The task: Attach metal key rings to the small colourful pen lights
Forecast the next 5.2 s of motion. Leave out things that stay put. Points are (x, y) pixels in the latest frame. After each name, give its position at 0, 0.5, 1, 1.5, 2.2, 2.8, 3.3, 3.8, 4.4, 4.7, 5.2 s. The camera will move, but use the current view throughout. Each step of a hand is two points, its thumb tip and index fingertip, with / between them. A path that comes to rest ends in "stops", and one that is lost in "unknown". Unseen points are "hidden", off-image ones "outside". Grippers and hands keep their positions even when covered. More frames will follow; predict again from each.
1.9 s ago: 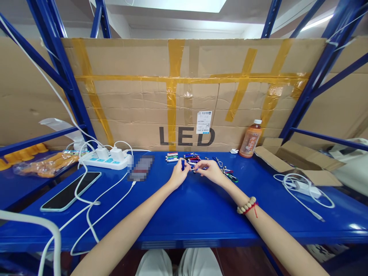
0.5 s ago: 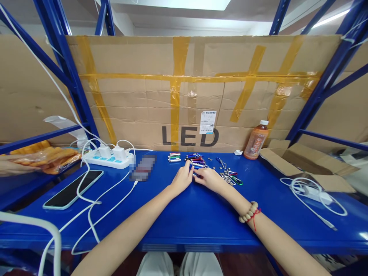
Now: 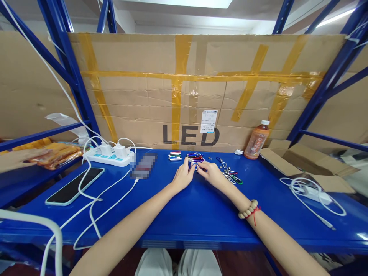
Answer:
left hand: (194, 165)/(192, 165) (197, 168)/(192, 166) (201, 174)/(195, 167) (201, 178)/(196, 169) (198, 169)/(196, 169) (196, 171)/(193, 169) (197, 168)/(196, 169) (197, 170)/(198, 169) (195, 166)/(195, 167) (195, 167)/(190, 170) (193, 170)/(189, 174)
right hand: (197, 168)/(196, 171) (198, 165)/(192, 164) (216, 161)/(217, 166) (219, 168)/(218, 168) (213, 178)/(210, 174) (208, 178)/(206, 176) (201, 162)/(200, 162) (197, 166)/(196, 167) (204, 160)/(204, 161) (202, 169)/(200, 166) (203, 170)/(201, 170)

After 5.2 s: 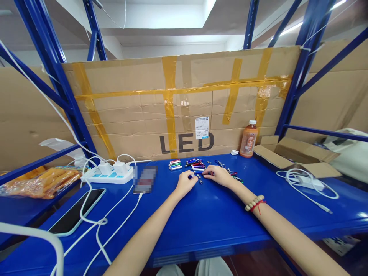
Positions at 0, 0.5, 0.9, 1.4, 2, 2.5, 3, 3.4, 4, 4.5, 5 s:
left hand: (195, 177)/(192, 181) (197, 177)/(197, 182) (199, 179)/(200, 182) (199, 175)/(196, 182) (192, 175)/(191, 181) (191, 174)/(190, 180) (190, 172)/(191, 180) (191, 174)/(191, 181) (190, 171)/(192, 178) (190, 166)/(191, 175) (188, 163)/(190, 174)
right hand: (205, 175)/(203, 176) (200, 170)/(199, 170) (197, 177)/(198, 178) (202, 177)/(198, 175) (202, 179)/(200, 178) (202, 179)/(200, 178) (202, 179)/(202, 178) (201, 176)/(200, 176) (198, 170)/(196, 170) (195, 178)/(192, 177) (198, 176)/(197, 175)

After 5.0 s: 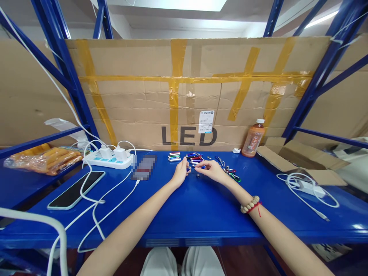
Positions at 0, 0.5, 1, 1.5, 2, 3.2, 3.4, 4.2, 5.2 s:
blue pen light: (187, 165) (184, 165) (184, 167) (191, 166) (193, 165) (200, 170) (200, 170) (196, 166) (198, 170)
small pen light end cap: (198, 176) (198, 173) (198, 171) (200, 159) (198, 162) (203, 169) (203, 169) hidden (200, 170)
left hand: (187, 155)/(188, 166) (183, 154)/(187, 165) (185, 161)/(184, 168) (194, 161)/(193, 168) (196, 164)/(198, 165) (200, 172)/(201, 173) (200, 172)/(200, 174) (197, 168)/(200, 165) (197, 171)/(198, 177)
right hand: (195, 169)/(195, 168) (197, 175)/(196, 172) (199, 171)/(196, 167) (200, 159)/(197, 159) (198, 161)/(197, 163) (202, 172)/(203, 172) (201, 172)/(204, 173) (198, 166)/(201, 169) (201, 171)/(201, 171)

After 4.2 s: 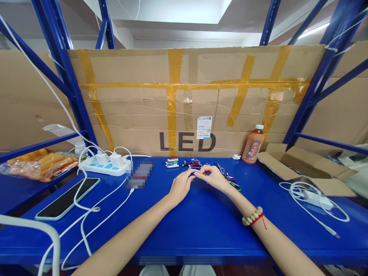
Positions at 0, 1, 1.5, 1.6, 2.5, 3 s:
blue pen light: (193, 174) (195, 178) (196, 178) (195, 178) (193, 174) (185, 173)
left hand: (194, 176)/(197, 172) (194, 179)/(196, 185) (195, 179)/(197, 184) (194, 179)/(199, 181) (193, 176)/(198, 173) (190, 170)/(192, 170)
right hand: (195, 173)/(199, 177) (198, 180)/(199, 179) (197, 179)/(199, 180) (197, 179)/(199, 180) (195, 174)/(198, 177) (221, 166)/(221, 165)

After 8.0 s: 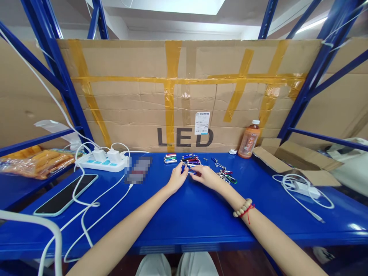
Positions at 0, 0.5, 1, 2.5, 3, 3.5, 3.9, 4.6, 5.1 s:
right hand: (191, 174)/(191, 175) (194, 166)/(193, 168) (194, 164)/(190, 164) (194, 174)/(192, 172) (193, 172)/(188, 164) (190, 174)/(188, 172) (191, 168)/(190, 173) (193, 171)/(190, 171) (192, 167)/(191, 167)

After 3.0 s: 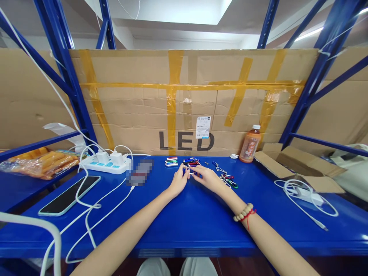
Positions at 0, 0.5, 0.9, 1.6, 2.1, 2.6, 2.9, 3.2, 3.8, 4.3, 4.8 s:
blue pen light: (185, 171) (184, 171) (182, 171) (181, 170) (183, 169) (191, 171) (191, 171) (192, 171) (195, 178) (192, 175) (192, 171)
left hand: (189, 169)/(187, 172) (189, 170)/(187, 173) (191, 170)/(186, 171) (189, 165)/(184, 170) (191, 165)/(188, 171) (194, 171)/(197, 172) (194, 173)/(196, 169) (193, 173)/(196, 171) (196, 179)/(197, 179) (195, 177)/(197, 175) (193, 173)/(197, 169)
right hand: (193, 175)/(188, 168) (191, 177)/(188, 175) (191, 172)/(191, 176) (194, 174)/(191, 174) (192, 170)/(192, 170) (196, 166)/(195, 165) (195, 170)/(194, 169) (195, 173)/(194, 173) (197, 179)/(200, 179) (195, 175)/(199, 178) (196, 172)/(196, 168)

